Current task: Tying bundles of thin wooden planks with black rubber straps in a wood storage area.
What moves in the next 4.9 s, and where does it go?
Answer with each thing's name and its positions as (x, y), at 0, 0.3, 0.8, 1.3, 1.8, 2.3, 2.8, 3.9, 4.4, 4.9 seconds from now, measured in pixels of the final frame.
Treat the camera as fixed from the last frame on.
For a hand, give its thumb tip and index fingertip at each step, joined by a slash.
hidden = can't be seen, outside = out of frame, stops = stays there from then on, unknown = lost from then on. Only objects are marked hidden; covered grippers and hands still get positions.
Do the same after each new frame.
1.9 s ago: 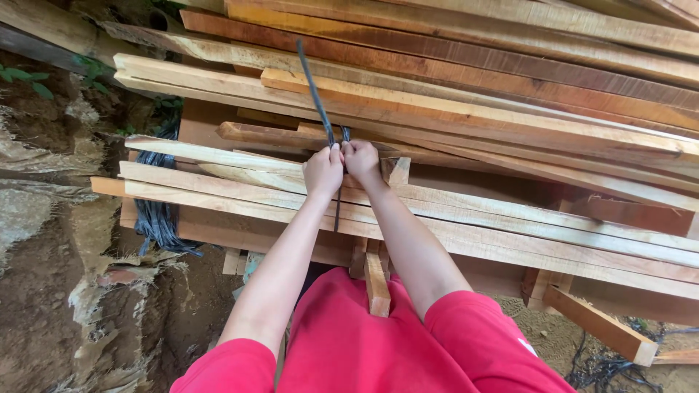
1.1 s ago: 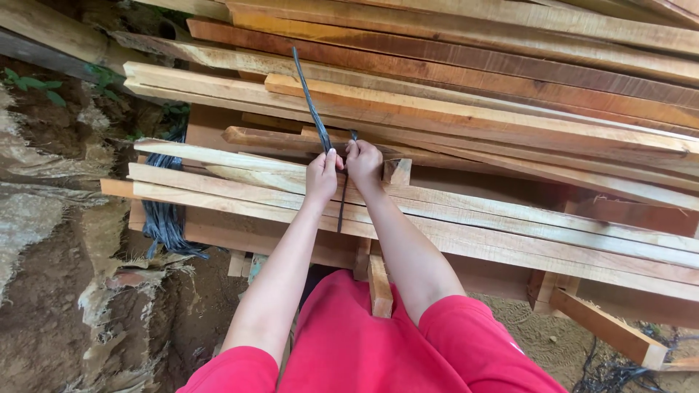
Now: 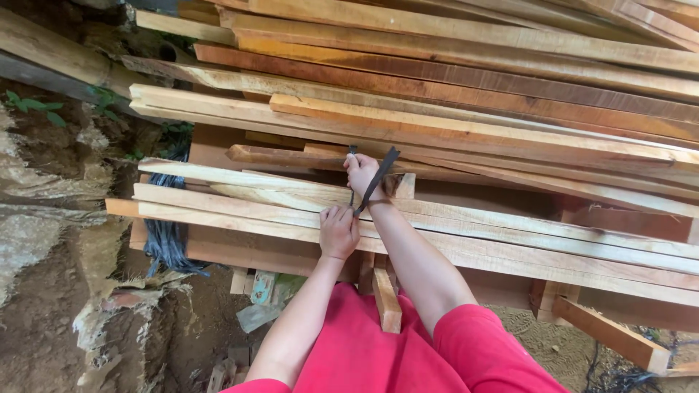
black rubber strap: (354, 202) (355, 206) (361, 213) (355, 214) (349, 193) (342, 195) (339, 179) (349, 179) (350, 175) (347, 182)
left hand: (358, 213)/(355, 216) (358, 217)/(356, 219) (361, 219)/(355, 224) (357, 217)/(353, 222) (339, 169)/(347, 175) (327, 189)/(342, 202) (334, 169)/(341, 176) (342, 189)/(339, 193) (346, 184)/(343, 177) (343, 184)/(343, 183)
right hand: (353, 155)/(346, 166) (350, 158)/(346, 169) (348, 188)/(353, 189) (346, 185)/(350, 190) (349, 182)/(349, 187) (343, 175)/(341, 183) (341, 180)/(341, 179) (350, 177)/(346, 183) (350, 176)/(346, 182) (349, 185)/(349, 179)

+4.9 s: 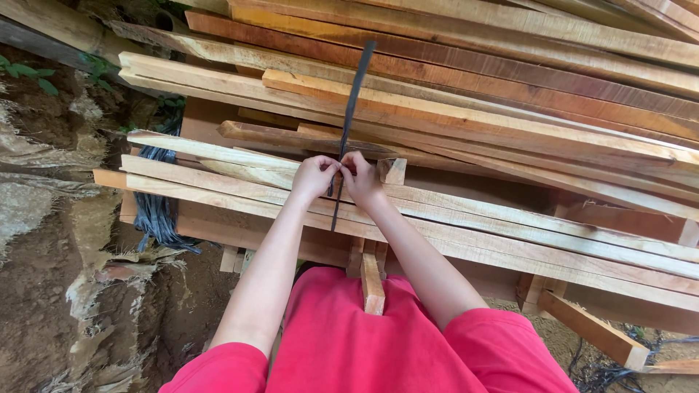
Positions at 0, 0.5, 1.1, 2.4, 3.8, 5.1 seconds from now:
black rubber strap: (340, 164) (339, 164) (343, 168) (347, 177) (346, 178) (336, 180)
left hand: (335, 166)/(336, 165) (336, 172)/(336, 172) (338, 171)/(338, 171) (338, 135)/(334, 147) (340, 154)/(341, 158) (334, 207)/(321, 180)
right hand: (341, 167)/(342, 161) (344, 170)/(341, 167) (344, 174)/(348, 171) (351, 193)/(357, 197) (353, 189)/(348, 195) (335, 216)/(346, 180)

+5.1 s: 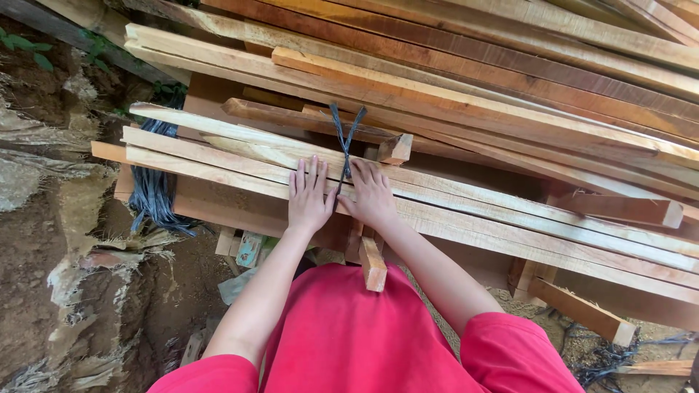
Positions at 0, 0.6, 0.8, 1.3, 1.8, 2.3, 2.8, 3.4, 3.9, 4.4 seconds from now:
black rubber strap: hidden hidden hidden (151, 195) (184, 208) (229, 212) (387, 228) (532, 253) (534, 223) (536, 224)
left hand: (337, 190)/(326, 163) (249, 207)/(249, 190) (182, 200)/(183, 196) (157, 200)/(150, 194) (181, 237)/(183, 232) (184, 199)/(189, 197) (292, 210)/(295, 204) (482, 248)/(465, 213) (466, 258)/(499, 213) (472, 261)/(500, 216)
right hand: (339, 199)/(350, 164) (303, 163)/(306, 144) (228, 188)/(233, 171) (167, 224)/(176, 214) (173, 182)/(180, 182) (232, 215)/(226, 211) (392, 235)/(376, 231) (528, 256)/(525, 253) (531, 227)/(534, 226) (534, 226)/(534, 225)

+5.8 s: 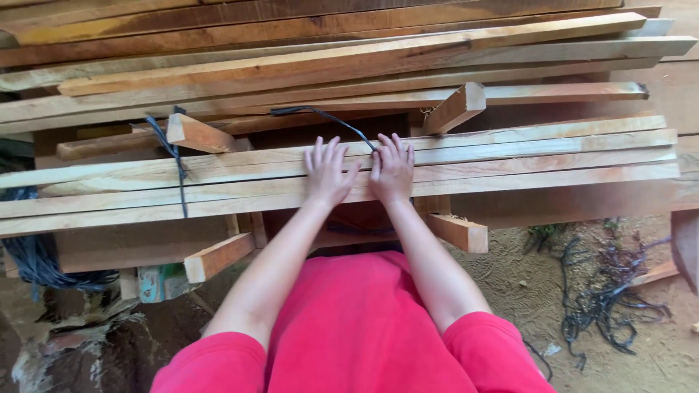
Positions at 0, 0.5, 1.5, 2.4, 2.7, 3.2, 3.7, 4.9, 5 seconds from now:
black rubber strap: (375, 152) (362, 173) (384, 215) (382, 123) (377, 168) (385, 159) (377, 133) (386, 126) (385, 136)
left hand: (360, 165)/(346, 148) (368, 182)/(364, 196) (368, 130)/(355, 136) (392, 116)/(385, 127) (380, 136)/(381, 144) (377, 135)/(379, 148) (376, 136)/(381, 150) (383, 116)/(384, 130) (384, 125)/(384, 140)
right hand: (374, 154)/(375, 152) (365, 171)/(359, 166) (385, 210)/(380, 212) (383, 217)/(383, 225) (386, 201)/(382, 218) (390, 94)/(377, 107) (395, 132)/(388, 131) (372, 151)/(373, 152) (372, 152)/(375, 147)

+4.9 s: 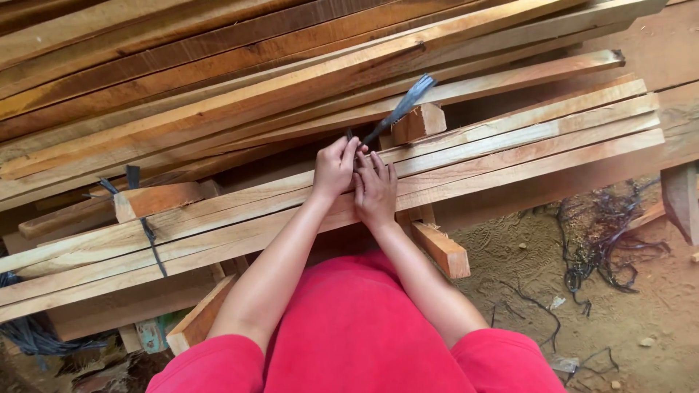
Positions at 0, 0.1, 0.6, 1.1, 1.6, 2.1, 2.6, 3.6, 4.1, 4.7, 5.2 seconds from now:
black rubber strap: (364, 145) (365, 155) (353, 159) (359, 155) (355, 150) (355, 153) (353, 151) (356, 161) (356, 151) (356, 163) (359, 163)
left hand: (359, 139)/(362, 151) (362, 148)/(364, 161) (341, 170)/(353, 152) (349, 157)/(351, 155) (361, 158)/(359, 159) (346, 146)/(344, 153) (356, 158)/(357, 154) (356, 147)/(358, 153) (355, 132)/(357, 152) (358, 157)/(353, 165) (353, 146)/(354, 158)
right hand: (354, 173)/(355, 172) (354, 171)/(356, 164) (354, 165)/(353, 158) (365, 160)/(360, 164) (357, 157)/(355, 153) (357, 153)/(353, 159) (362, 151)/(361, 161) (361, 173)/(360, 169) (359, 154)/(355, 157) (354, 179)/(358, 180) (357, 175)/(361, 182)

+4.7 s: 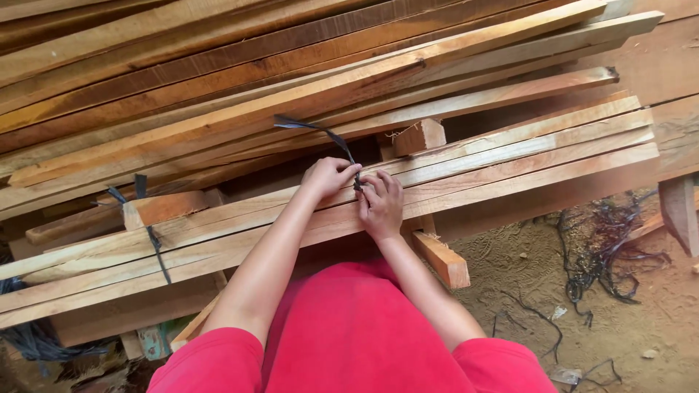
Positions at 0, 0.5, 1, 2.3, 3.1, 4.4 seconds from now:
black rubber strap: (356, 175) (359, 174) (357, 170) (356, 177) (358, 179) (363, 157)
left hand: (357, 168)/(353, 176) (352, 157)/(354, 169) (352, 153)/(359, 163) (355, 149)/(362, 159) (360, 160)/(360, 164) (355, 142)/(362, 150)
right hand: (354, 190)/(358, 191) (357, 186)/(361, 193) (357, 189)/(359, 195) (352, 186)/(357, 192) (355, 190)/(357, 191) (362, 161)/(358, 159)

